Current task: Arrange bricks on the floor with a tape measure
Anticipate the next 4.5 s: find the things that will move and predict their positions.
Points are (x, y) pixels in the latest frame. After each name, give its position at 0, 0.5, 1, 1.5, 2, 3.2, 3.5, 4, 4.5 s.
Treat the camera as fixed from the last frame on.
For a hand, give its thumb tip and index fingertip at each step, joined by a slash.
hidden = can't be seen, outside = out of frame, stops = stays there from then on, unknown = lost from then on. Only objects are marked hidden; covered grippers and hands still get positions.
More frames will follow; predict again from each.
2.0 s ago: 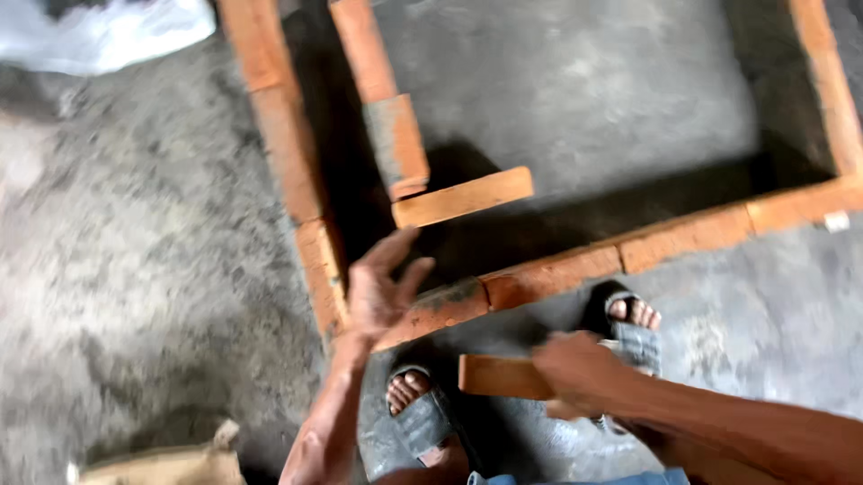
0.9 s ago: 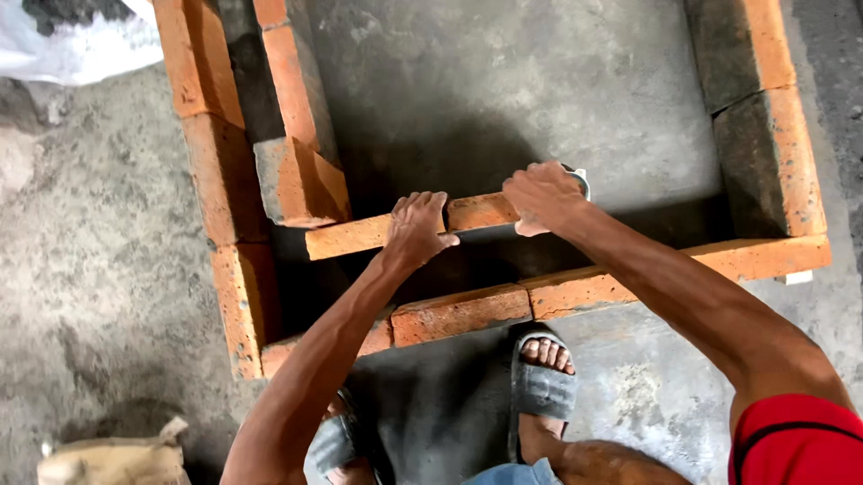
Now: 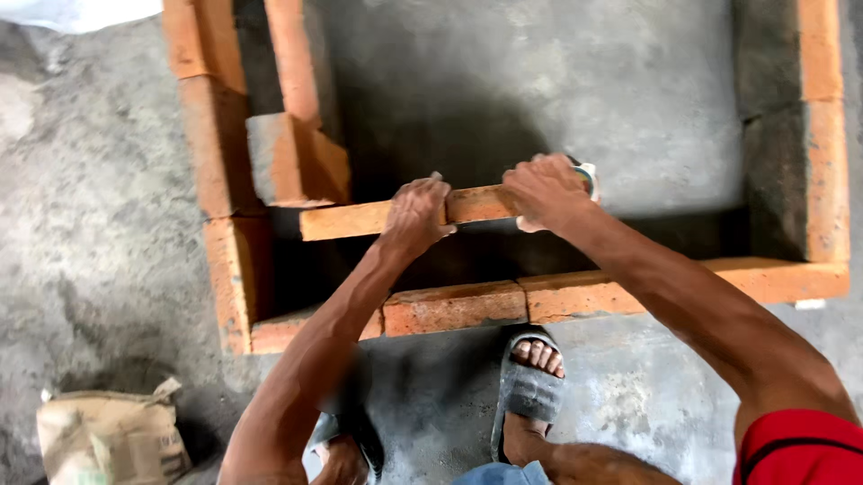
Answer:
tape measure: (584, 178) (428, 247) (214, 343) (126, 296) (125, 258) (125, 252) (122, 253) stops
light orange brick: (372, 217) (377, 218) (377, 218) (377, 218) (377, 218) (357, 219) (347, 221) (337, 220) (308, 227)
left hand: (454, 231)/(449, 193) (307, 312)/(295, 268) (208, 372)/(230, 289) (140, 311)/(165, 296) (133, 256)/(145, 264) (134, 252)/(141, 263) (132, 251)/(137, 263) (131, 256)/(140, 264) (125, 254)/(134, 265)
right hand: (524, 221)/(525, 188) (398, 283)/(408, 235) (222, 312)/(233, 312) (251, 284)/(260, 275) (299, 248)/(295, 241) (376, 236)/(363, 198) (373, 238)/(357, 199) (376, 238)/(359, 200) (357, 242)/(350, 197)

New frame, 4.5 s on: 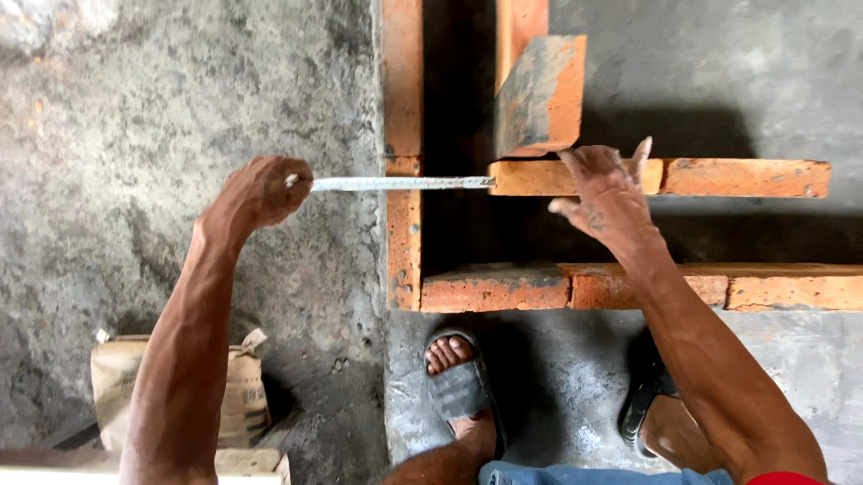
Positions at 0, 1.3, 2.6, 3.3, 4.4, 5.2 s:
tape measure: (297, 182) (472, 175) (464, 172) (324, 268) (349, 281) (361, 288)
pinkish-orange brick: (522, 22) (522, 22) (522, 22) outside outside outside
left hand: (307, 184)/(307, 198) (501, 130)/(499, 144) (487, 127)/(492, 141) (311, 235)/(321, 232) (340, 245)/(354, 257) (353, 255)/(370, 264)
right hand: (558, 205)/(562, 153) (506, 161)/(568, 39) (502, 159)/(573, 28) (505, 18)/outside (497, 36)/(539, 33) (510, 25)/outside

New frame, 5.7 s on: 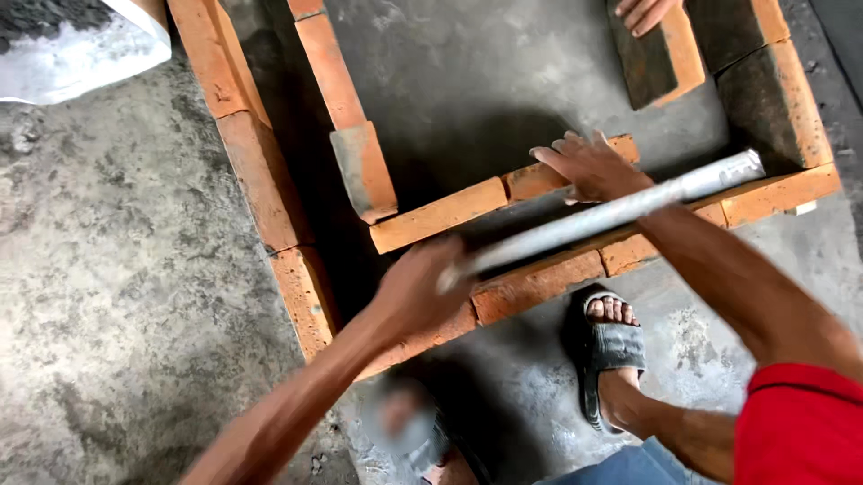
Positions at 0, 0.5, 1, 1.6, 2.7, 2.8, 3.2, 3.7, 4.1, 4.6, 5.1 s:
tape measure: (449, 276) (465, 188) (465, 192) (507, 198) (760, 275) (766, 257) (731, 243) (759, 99) outside (741, 19) (777, 84)
reddish-orange speckled brick: (569, 168) (567, 164) (563, 165) (574, 171) (574, 171) (574, 171) (570, 174) (563, 173) (564, 173) (602, 161) (615, 160)
orange brick with dark gray face: (658, 54) (658, 54) (658, 54) (658, 54) (658, 54) (658, 54) (658, 54) (658, 54) (648, 31) (671, 44) (678, 111)
left hand: (472, 277)/(460, 277) (484, 197)/(482, 186) (480, 209)/(485, 192) (547, 198)/(520, 203) (689, 134)/(666, 120) (692, 139)/(652, 95) (586, 192)/(560, 165) (579, 192)/(552, 162) (581, 186)/(552, 165) (654, 161)/(595, 103) (687, 139)/(655, 107)
right hand: (555, 207)/(533, 156) (550, 190)/(541, 164) (553, 193)/(542, 165) (585, 213)/(588, 145) (761, 277)/(730, 267) (775, 253)/(742, 245) (735, 235)/(713, 213) (740, 105)/(734, 98) (633, 8)/outside (711, 52)/(727, 17) (739, 116)/(732, 80)

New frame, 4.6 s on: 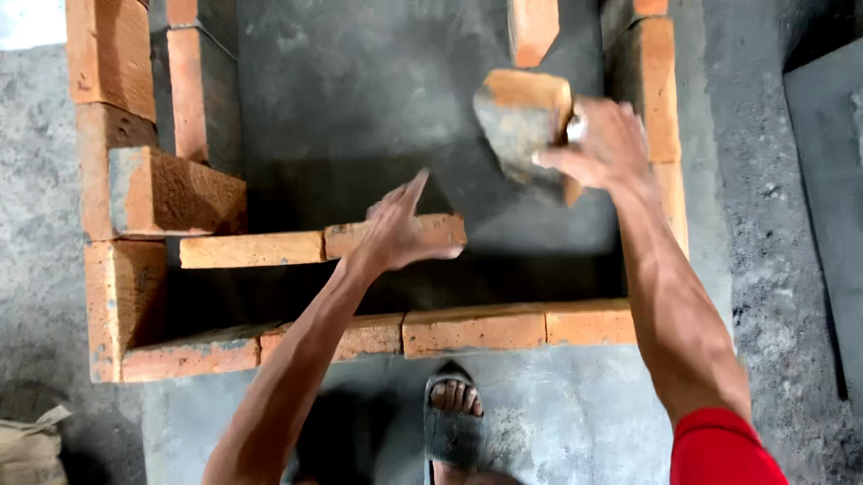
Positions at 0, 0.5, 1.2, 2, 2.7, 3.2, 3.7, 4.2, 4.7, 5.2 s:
tape measure: (577, 128) (578, 210) hidden hidden hidden hidden hidden hidden hidden (676, 132)
orange brick with dark gray face: (529, 132) (521, 205) (525, 220) (510, 219) (512, 214) (511, 216) (514, 213) stops
salmon-orange brick: (534, 31) (534, 31) outside (549, 163) (556, 155) (555, 159) (549, 154) (551, 158) (551, 166) (616, 168)
left hand: (460, 250)/(430, 173) (502, 237)/(480, 195) (483, 247)/(481, 202) (490, 247)/(484, 210) (490, 248)/(484, 209) (494, 246)/(487, 210) (495, 254)/(479, 216) (495, 246)/(469, 223) (489, 244)/(471, 222) (488, 246)/(486, 218)
right hand: (539, 154)/(570, 122) (533, 231)/(536, 192) (504, 19)/(558, 8) (551, 165)/(528, 118) (554, 168)/(551, 136) (569, 161)/(581, 151) (536, 188)/(573, 167) (554, 170)/(565, 176) (552, 166)/(548, 137) (614, 167)/(615, 169)

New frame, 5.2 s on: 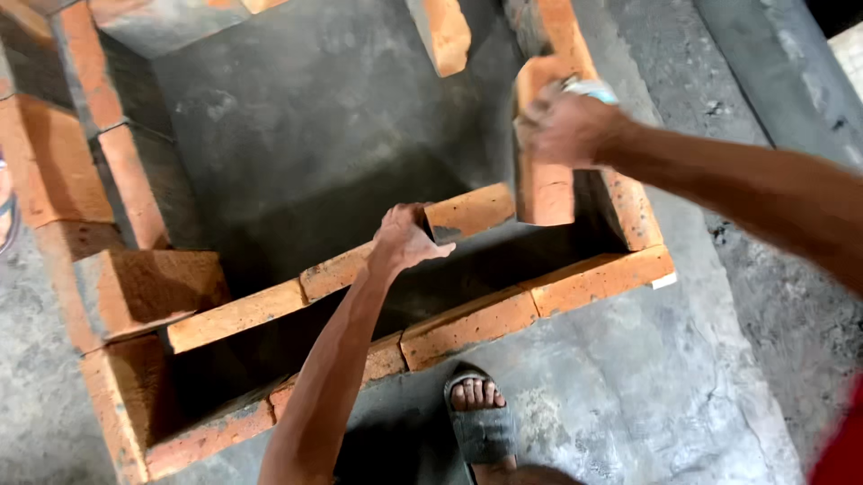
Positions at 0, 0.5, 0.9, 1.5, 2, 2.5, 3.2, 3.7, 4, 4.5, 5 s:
tape measure: (588, 94) hidden hidden hidden hidden (580, 401) (557, 417) (774, 217) (784, 154) (732, 140) (748, 189)
salmon-orange brick: (545, 143) (553, 105) (488, 144) (482, 149) (487, 150) (488, 161) stops
left hand: (452, 250)/(442, 224) (448, 253)/(435, 235) (448, 251)/(430, 237) (455, 251)/(430, 228) (461, 256)/(432, 224) (446, 304)/(416, 225) (540, 412)/(538, 412) (520, 308)/(511, 275) (453, 299)/(445, 280) (462, 255)/(430, 210) (460, 253)/(448, 203)
right hand: (544, 141)/(546, 143) (543, 134)/(592, 125) (491, 158)/(504, 165) (472, 161)/(505, 152) (491, 172)/(512, 163) (554, 362)/(544, 325) (549, 418)/(545, 352) (783, 208)/(772, 186) (764, 150)/(769, 161) (720, 140)/(719, 134) (740, 172)/(731, 180)

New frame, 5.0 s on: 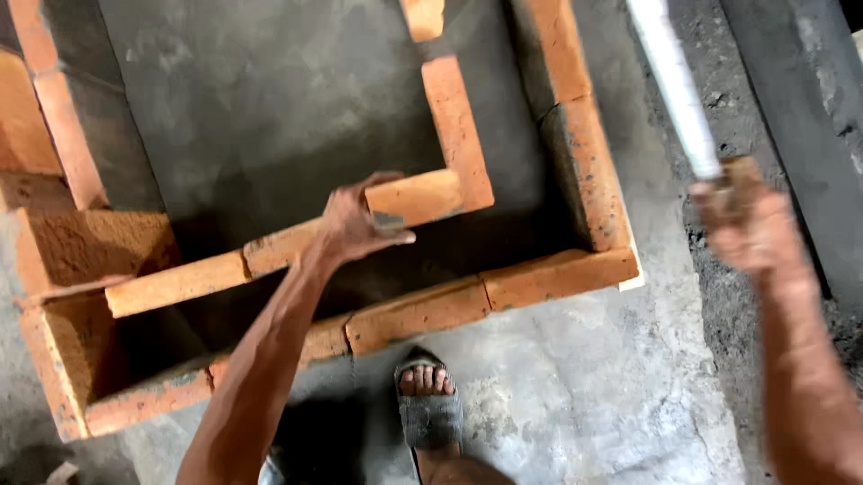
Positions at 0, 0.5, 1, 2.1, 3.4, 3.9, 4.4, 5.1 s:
tape measure: (728, 191) (486, 133) (478, 126) (483, 138) (473, 231) (473, 233) (533, 192) hidden
salmon-orange brick: (457, 132) (452, 132) (449, 121) (451, 126) (446, 126) (446, 126) (446, 126) (451, 115)
left hand: (409, 235)/(401, 179) (405, 236)/(399, 196) (405, 232)/(394, 198) (402, 244)/(396, 193) (356, 253)/(370, 206) (392, 243)/(385, 215) (402, 242)/(382, 205) (404, 228)/(392, 194)
right hand: (723, 171)/(712, 179) (433, 146)/(480, 126) (437, 147)/(475, 127) (435, 156)/(480, 135) (437, 232)/(433, 175) (433, 240)/(428, 179) (481, 186)/(491, 152) (452, 156)/(483, 134)

